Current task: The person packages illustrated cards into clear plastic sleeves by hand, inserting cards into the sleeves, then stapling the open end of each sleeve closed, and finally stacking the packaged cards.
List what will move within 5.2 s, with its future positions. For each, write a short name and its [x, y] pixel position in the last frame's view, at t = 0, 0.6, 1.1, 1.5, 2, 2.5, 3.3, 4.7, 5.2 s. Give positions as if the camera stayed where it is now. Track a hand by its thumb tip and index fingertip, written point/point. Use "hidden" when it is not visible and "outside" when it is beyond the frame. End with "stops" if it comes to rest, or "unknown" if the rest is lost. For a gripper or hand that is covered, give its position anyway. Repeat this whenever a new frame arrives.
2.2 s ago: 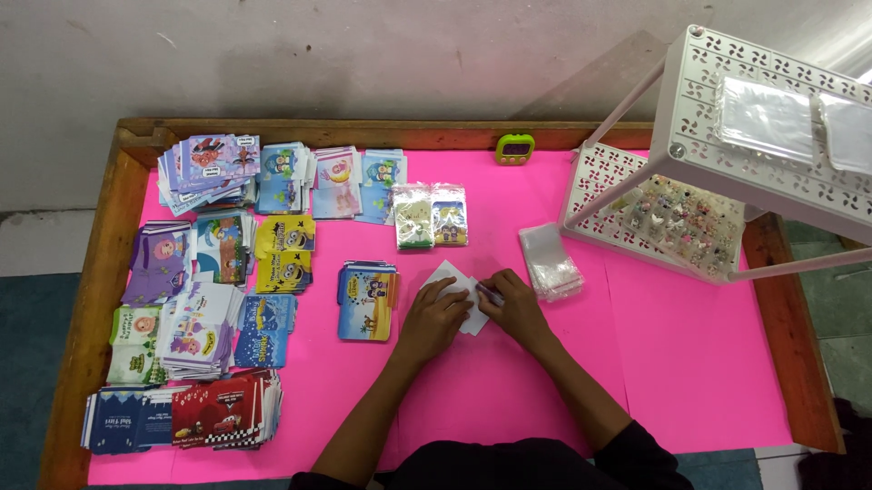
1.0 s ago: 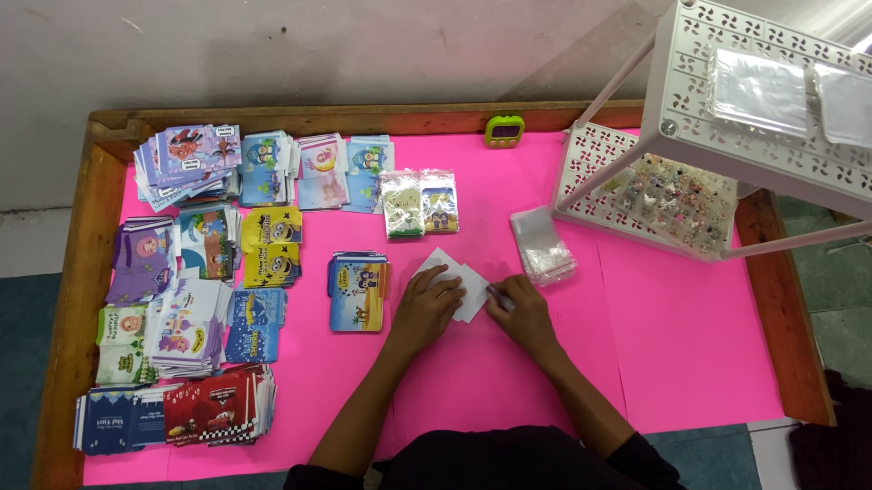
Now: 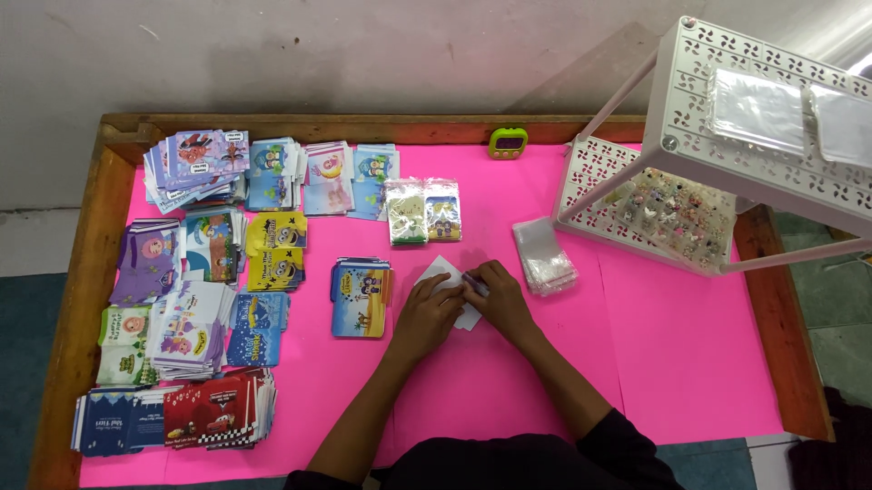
small purple glue stick: [476, 284] [491, 294] [483, 335] [484, 328] [483, 290] [486, 293] [550, 309] [581, 296] [581, 296]
right hand: [466, 285]/[471, 276] [480, 296]/[487, 288] [471, 336]/[475, 326] [476, 326]/[481, 321] [476, 290]/[481, 283] [477, 294]/[482, 286] [542, 305]/[546, 291] [486, 306]/[493, 303] [484, 307]/[494, 300]

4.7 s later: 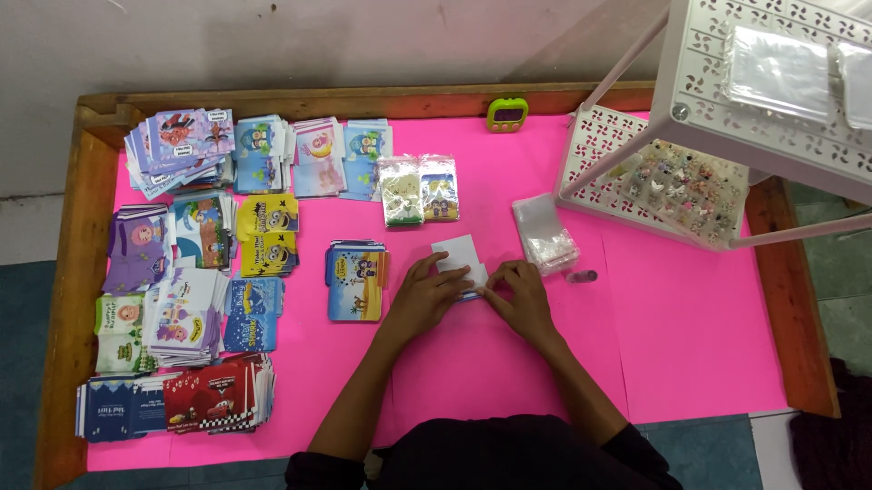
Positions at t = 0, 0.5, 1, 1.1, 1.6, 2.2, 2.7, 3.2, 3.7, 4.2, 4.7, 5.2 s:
left hand: [460, 295]/[469, 286] [453, 299]/[463, 294] [459, 299]/[467, 294] [459, 300]/[467, 297] [458, 300]/[468, 298] [456, 302]/[465, 294] [450, 305]/[463, 293] [442, 306]/[463, 292] stops
right hand: [483, 289]/[490, 286] [481, 290]/[491, 283] [479, 289]/[491, 282] [479, 289]/[490, 282] [481, 284]/[488, 280] [479, 291]/[490, 280] [485, 281]/[490, 278] [455, 312]/[467, 324] [475, 305]/[485, 316] [496, 302]/[506, 311] [457, 308]/[465, 319] [493, 296]/[503, 307]

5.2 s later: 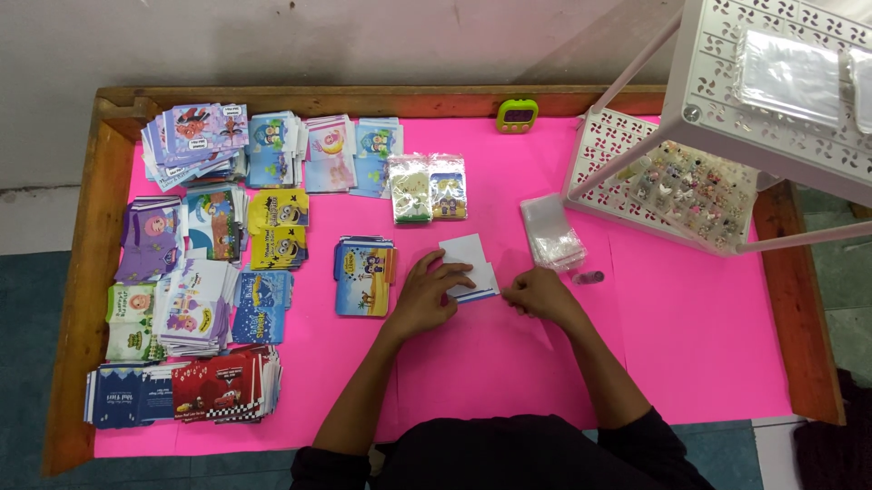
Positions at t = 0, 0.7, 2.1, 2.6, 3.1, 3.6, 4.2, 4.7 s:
blue illustrated paper envelope card with white back: [469, 268] [468, 268] [460, 284] stops
left hand: [451, 304]/[469, 286] [452, 306]/[472, 281] [470, 277]/[468, 261] [469, 278]/[471, 265] [463, 281]/[472, 267] [468, 285]/[476, 265] [474, 292]/[474, 269] [481, 293]/[474, 275]
right hand: [501, 294]/[511, 306] [492, 299]/[501, 308] [485, 275]/[481, 255] [501, 288]/[483, 260] [502, 287]/[480, 263] [502, 288]/[481, 263] [502, 280]/[486, 261] [488, 287]/[472, 265]

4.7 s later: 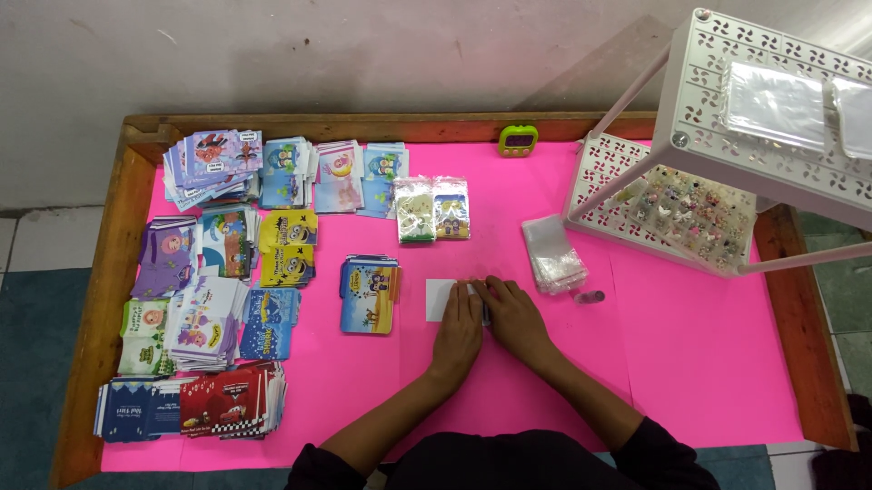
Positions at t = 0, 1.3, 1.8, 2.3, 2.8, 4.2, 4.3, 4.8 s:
left hand: [483, 311]/[476, 294] [471, 319]/[469, 290] stops
right hand: [490, 306]/[474, 285] [491, 302]/[483, 284] [493, 301]/[490, 287] [462, 277]/[475, 290] [468, 283]/[479, 290] [478, 282]/[487, 292] [486, 281]/[496, 290] [495, 280]/[504, 291]

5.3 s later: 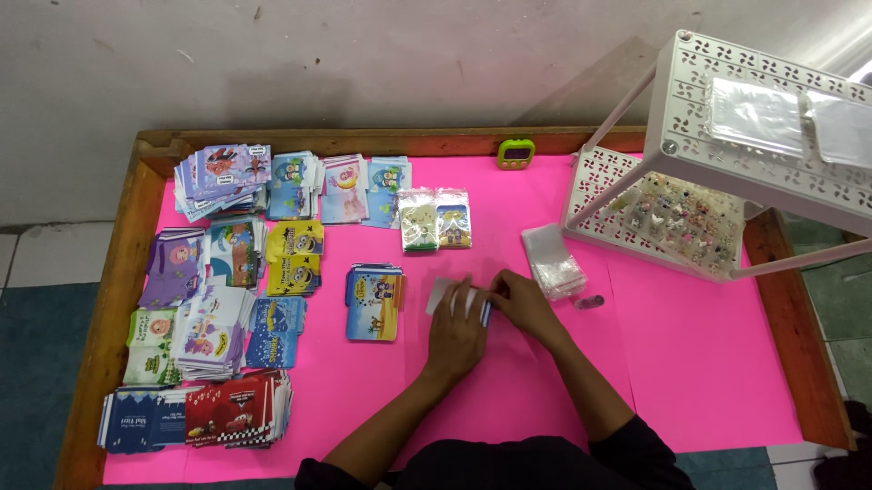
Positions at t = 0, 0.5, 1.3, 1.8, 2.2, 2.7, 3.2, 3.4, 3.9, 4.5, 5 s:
blue illustrated paper envelope card with white back: [459, 301] [505, 273] [490, 261] [484, 266] [487, 277] [490, 278] [482, 272] [482, 272] [479, 270] [478, 272] [484, 280]
left hand: [475, 318]/[484, 287] [483, 295]/[469, 285] [473, 286]/[469, 293] [473, 283]/[471, 279] [479, 291]/[481, 285] [478, 293]/[478, 285] [471, 283]/[467, 276] [470, 282]/[466, 276] [469, 282]/[464, 273] [466, 281]/[464, 276] [469, 288]/[468, 281]
right hand: [487, 299]/[491, 290] [472, 288]/[483, 306] [503, 274]/[490, 287] [530, 286]/[507, 266] [494, 291]/[502, 263] [487, 293]/[493, 271] stops

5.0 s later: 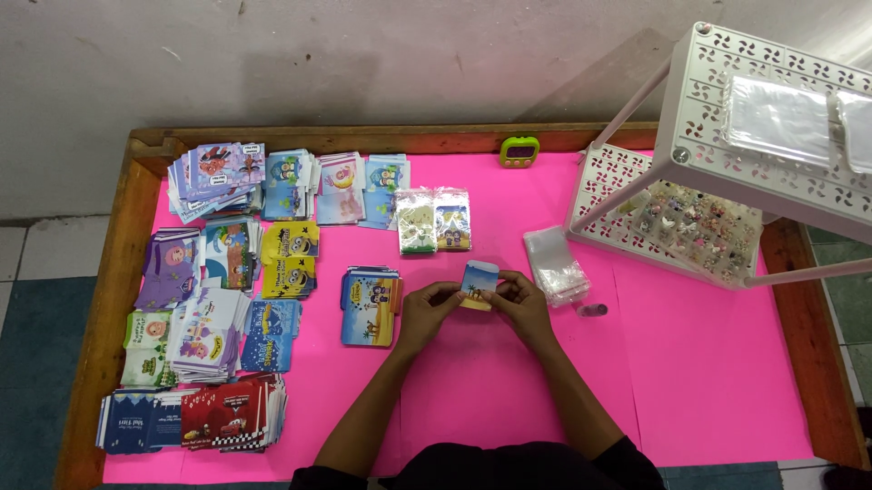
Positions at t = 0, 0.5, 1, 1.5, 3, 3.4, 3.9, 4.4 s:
blue illustrated paper envelope card with white back: [478, 286] [481, 291] [482, 294] [482, 300] [454, 288] [471, 312] [472, 326] [460, 312]
left hand: [463, 295]/[462, 287] [464, 297]/[466, 289] [465, 301]/[467, 291] [469, 297]/[459, 277] [444, 292]/[443, 291] [463, 299]/[461, 292] [466, 297]/[467, 299] [446, 286]/[448, 286]
right hand: [482, 297]/[492, 277] [489, 287]/[494, 293] [492, 282]/[493, 287] [493, 287]/[487, 284] [481, 297]/[471, 304] [478, 293]/[470, 292] [471, 301]/[469, 306] [482, 306]/[480, 311]

